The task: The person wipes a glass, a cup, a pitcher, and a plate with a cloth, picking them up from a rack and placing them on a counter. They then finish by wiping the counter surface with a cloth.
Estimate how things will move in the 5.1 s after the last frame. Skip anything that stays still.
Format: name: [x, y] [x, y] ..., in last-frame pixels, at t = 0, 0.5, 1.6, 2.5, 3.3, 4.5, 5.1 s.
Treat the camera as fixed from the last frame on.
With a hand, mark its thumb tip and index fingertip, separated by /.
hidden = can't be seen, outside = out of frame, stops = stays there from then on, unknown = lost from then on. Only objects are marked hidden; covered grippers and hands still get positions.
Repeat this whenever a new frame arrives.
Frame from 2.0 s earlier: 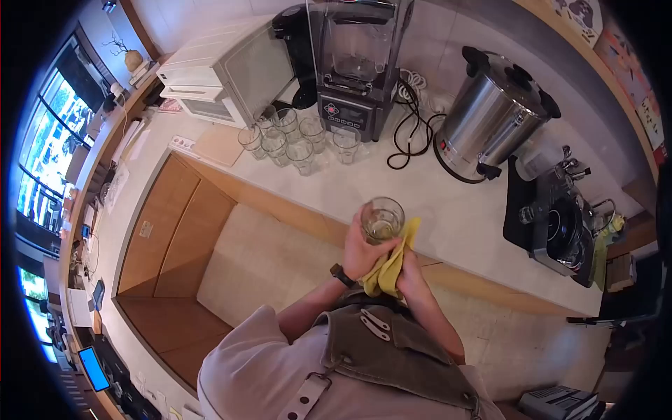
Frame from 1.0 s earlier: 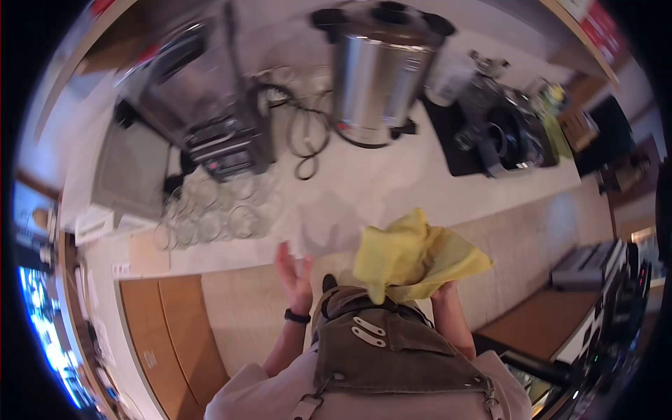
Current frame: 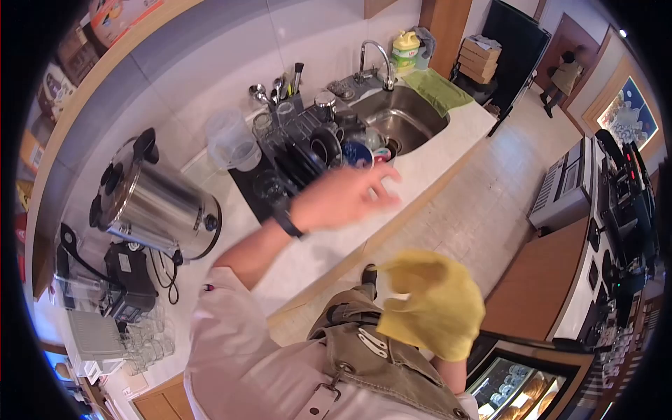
yellow cloth: [433, 302] [476, 229] [483, 119] [344, 372] [201, 419] outside [190, 399]
clear faceted drinking glass: [287, 115] [290, 105] [375, 76] [310, 362] outside outside outside
left hand: [397, 202]/[392, 184] [292, 121]/[291, 99] [358, 55]/[358, 61] [284, 360]/[295, 344] outside outside outside
right hand: [468, 291]/[461, 274] [497, 216]/[492, 210] [457, 129]/[471, 115] [343, 393]/[334, 354] [185, 414]/[184, 412] outside [178, 395]/[178, 396]

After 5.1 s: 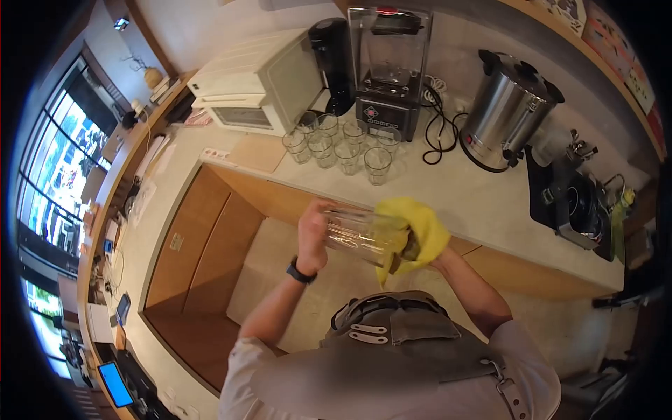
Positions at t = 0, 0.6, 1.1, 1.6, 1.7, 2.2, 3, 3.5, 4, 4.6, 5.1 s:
yellow cloth: [412, 233] [430, 225] [405, 243] [394, 240] [396, 237] [411, 232] [458, 225] [484, 217] [490, 209] [542, 227] [595, 266]
clear faceted drinking glass: [359, 233] [409, 211] [401, 246] [397, 242] [405, 235] [429, 204] [437, 191] [410, 155] [401, 154] stops
left hand: [328, 213]/[341, 204] [370, 224]/[379, 201] [401, 239]/[406, 214] [369, 227]/[384, 219] [374, 227]/[386, 217] [355, 228]/[359, 212] [460, 201]/[438, 170] [432, 160]/[409, 145] [465, 202]/[464, 198] [569, 252]/[565, 252] [608, 196]/[608, 197]
right hand: [407, 217]/[390, 217] [391, 251]/[398, 207] [398, 251]/[406, 207] [417, 225]/[403, 215] [404, 222]/[400, 210] [445, 217]/[432, 209] [464, 194]/[451, 196] [508, 198]/[483, 201] [509, 210]/[495, 200] [547, 262]/[546, 256] [601, 270]/[601, 262]

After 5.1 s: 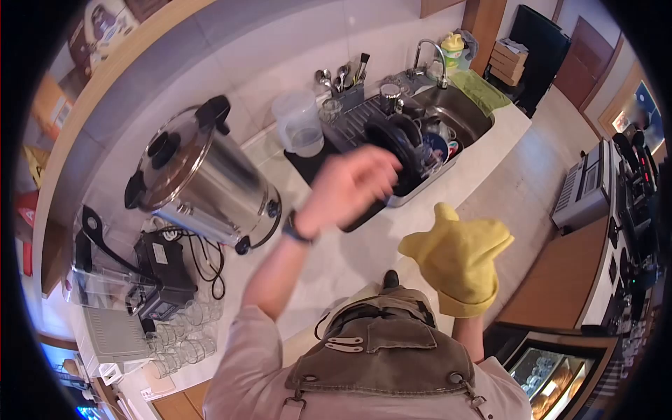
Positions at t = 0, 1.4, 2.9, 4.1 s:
yellow cloth: [460, 257] [514, 144] [209, 379] [301, 375]
clear faceted drinking glass: [332, 111] [379, 65] [195, 404] [253, 406]
left hand: [390, 177]/[394, 170] [371, 75]/[354, 64] [189, 406]/[188, 402] [263, 419]/[246, 408]
right hand: [475, 252]/[469, 238] [510, 148]/[513, 133] [196, 371]/[194, 372] [258, 349]/[254, 353]

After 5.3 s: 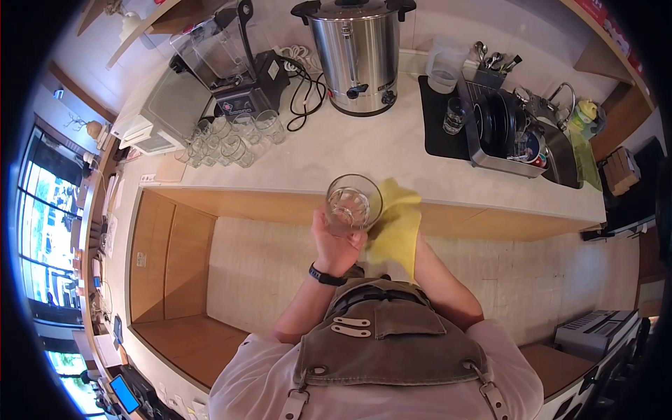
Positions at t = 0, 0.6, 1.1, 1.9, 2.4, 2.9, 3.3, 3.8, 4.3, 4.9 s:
yellow cloth: [395, 226] [408, 236] [419, 226] [304, 214] [291, 165] [289, 162] [282, 163] [271, 165] [275, 203] [339, 202]
clear faceted drinking glass: [353, 204] [356, 213] [357, 224] [286, 216] [290, 159] [291, 160] [288, 135] [271, 129] [262, 166] [258, 147]
left hand: [321, 205]/[347, 200] [339, 214]/[366, 213] [339, 208]/[365, 212] [277, 166]/[296, 156] [283, 157]/[299, 149] [277, 149]/[295, 144] [282, 152]/[286, 142] [230, 143]/[227, 121] [271, 177]/[256, 152] [274, 156]/[254, 149]
right hand: [399, 198]/[382, 195] [426, 220]/[408, 219] [415, 235]/[398, 205] [295, 186]/[294, 157] [279, 180]/[284, 143] [284, 175]/[295, 138] [264, 157]/[276, 137] [289, 132]/[279, 130] [287, 162]/[281, 164] [360, 187]/[357, 184]

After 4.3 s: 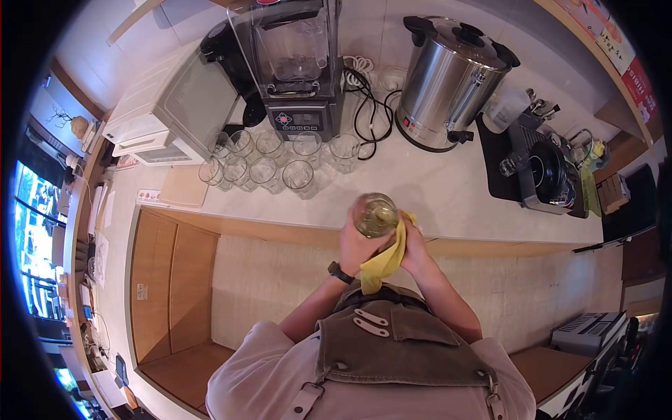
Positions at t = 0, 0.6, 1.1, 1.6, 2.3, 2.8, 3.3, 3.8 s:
yellow cloth: [384, 257] [461, 258] [521, 260] [578, 302] [585, 263] [599, 226] [608, 220] [608, 227]
clear faceted drinking glass: [375, 216] [335, 181] [340, 181] stops
small clear glass cup: hidden hidden hidden [558, 194] [558, 194] [559, 196] [569, 192] [602, 195]
left hand: [392, 232]/[364, 197] [354, 192]/[326, 180] [461, 242]/[452, 224] [578, 281]/[574, 281] [594, 215]/[592, 207] [573, 198]/[567, 181] [581, 196]/[580, 181] [609, 201]/[610, 188]
right hand: [400, 211]/[388, 211] [485, 246]/[473, 239] [546, 263]/[527, 247] [581, 311]/[581, 292] [582, 258]/[587, 252] [598, 225]/[599, 216] [607, 215]/[605, 205] [612, 224]/[605, 216]

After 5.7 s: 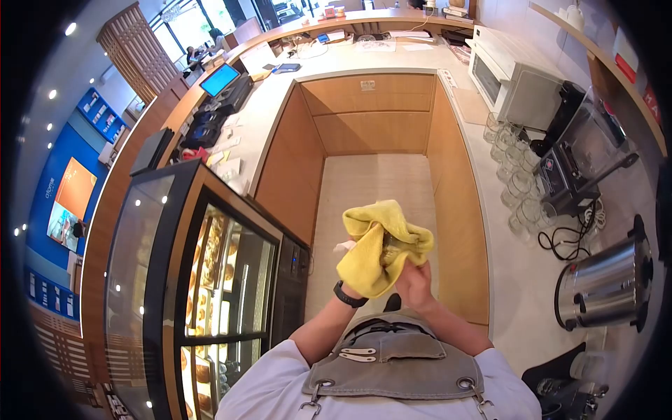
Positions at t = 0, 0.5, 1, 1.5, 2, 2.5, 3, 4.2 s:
yellow cloth: [380, 244] [425, 164] [401, 100] [404, 81] [423, 60] [420, 45] [415, 40] [431, 47]
small clear glass cup: [395, 250] [435, 167] [406, 102] [407, 81] [431, 60] [425, 44] stops
left hand: [395, 254]/[384, 228] [419, 153]/[426, 149] [394, 85]/[400, 87] [398, 68]/[401, 71] [423, 52]/[426, 55] [421, 36]/[426, 39] [415, 33]/[420, 36] [417, 37]/[424, 42]
right hand: [402, 261]/[393, 251] [435, 174]/[434, 164] [400, 114]/[401, 108] [402, 85]/[401, 82] [427, 60]/[426, 60] [427, 47]/[426, 48] [419, 41]/[420, 41] [422, 49]/[425, 48]

